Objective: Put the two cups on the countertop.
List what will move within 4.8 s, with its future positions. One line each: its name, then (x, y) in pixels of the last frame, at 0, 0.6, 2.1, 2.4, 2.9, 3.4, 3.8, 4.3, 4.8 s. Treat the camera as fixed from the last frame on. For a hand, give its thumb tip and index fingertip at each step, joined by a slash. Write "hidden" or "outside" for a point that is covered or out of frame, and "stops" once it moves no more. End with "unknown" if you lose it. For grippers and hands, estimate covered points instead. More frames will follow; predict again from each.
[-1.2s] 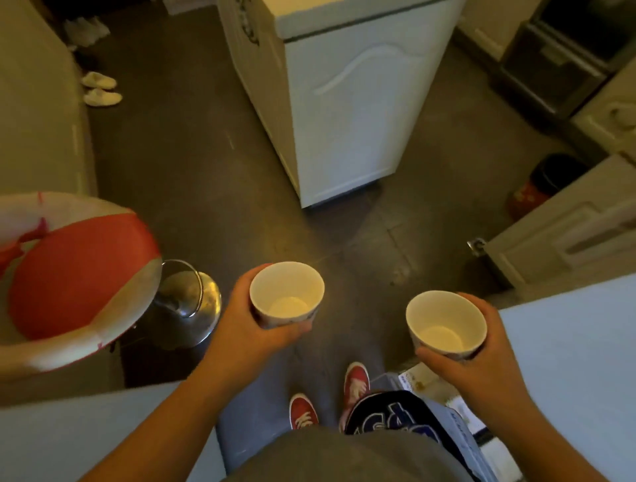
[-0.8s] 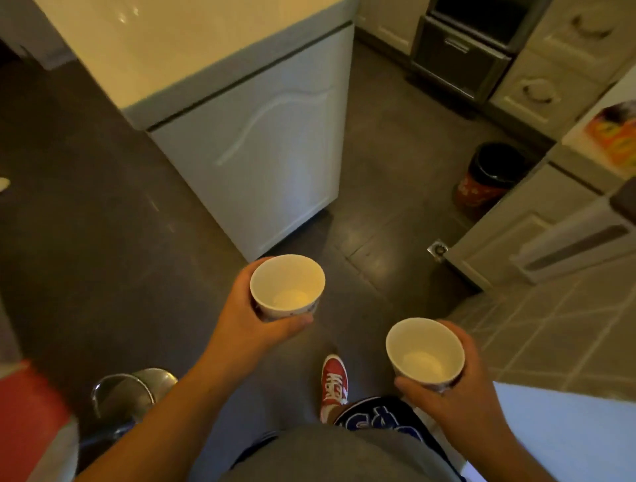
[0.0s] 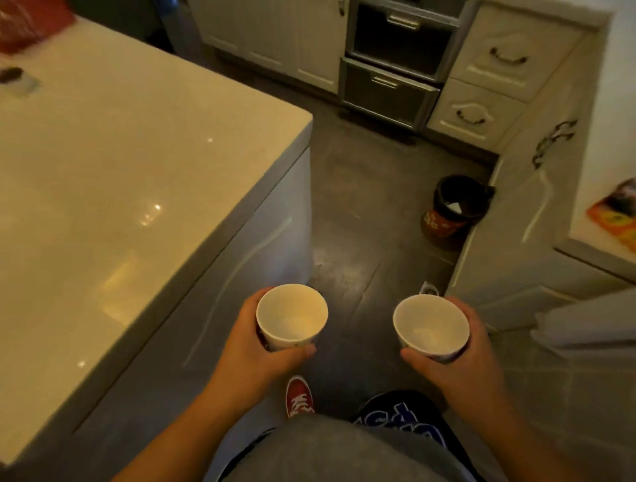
white ceramic cup: (292, 317) (448, 143) outside outside outside outside outside outside outside
white ceramic cup: (431, 328) (543, 204) outside outside outside outside outside outside outside
left hand: (315, 352)/(284, 291) (465, 159)/(448, 122) outside outside outside outside outside outside outside
right hand: (405, 362)/(440, 298) (509, 229)/(555, 184) outside outside outside outside outside outside outside

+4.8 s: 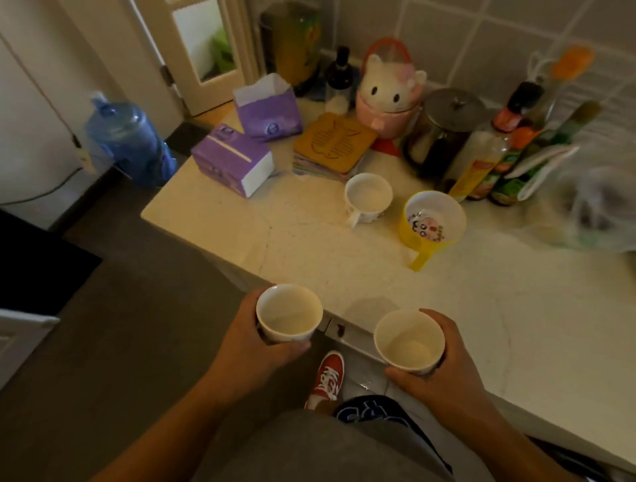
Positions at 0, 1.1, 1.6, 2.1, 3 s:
white ceramic cup: (289, 314) (336, 241) (350, 254) stops
white ceramic cup: (409, 342) (401, 278) (435, 298) (418, 292) (412, 277)
left hand: (309, 346)/(281, 286) (341, 264)/(341, 214) (359, 278)/(355, 227) (331, 287)/(322, 235) (326, 289)/(317, 239)
right hand: (382, 375)/(416, 318) (366, 284)/(424, 268) (397, 309)/(454, 283) (384, 304)/(437, 275) (379, 286)/(434, 263)

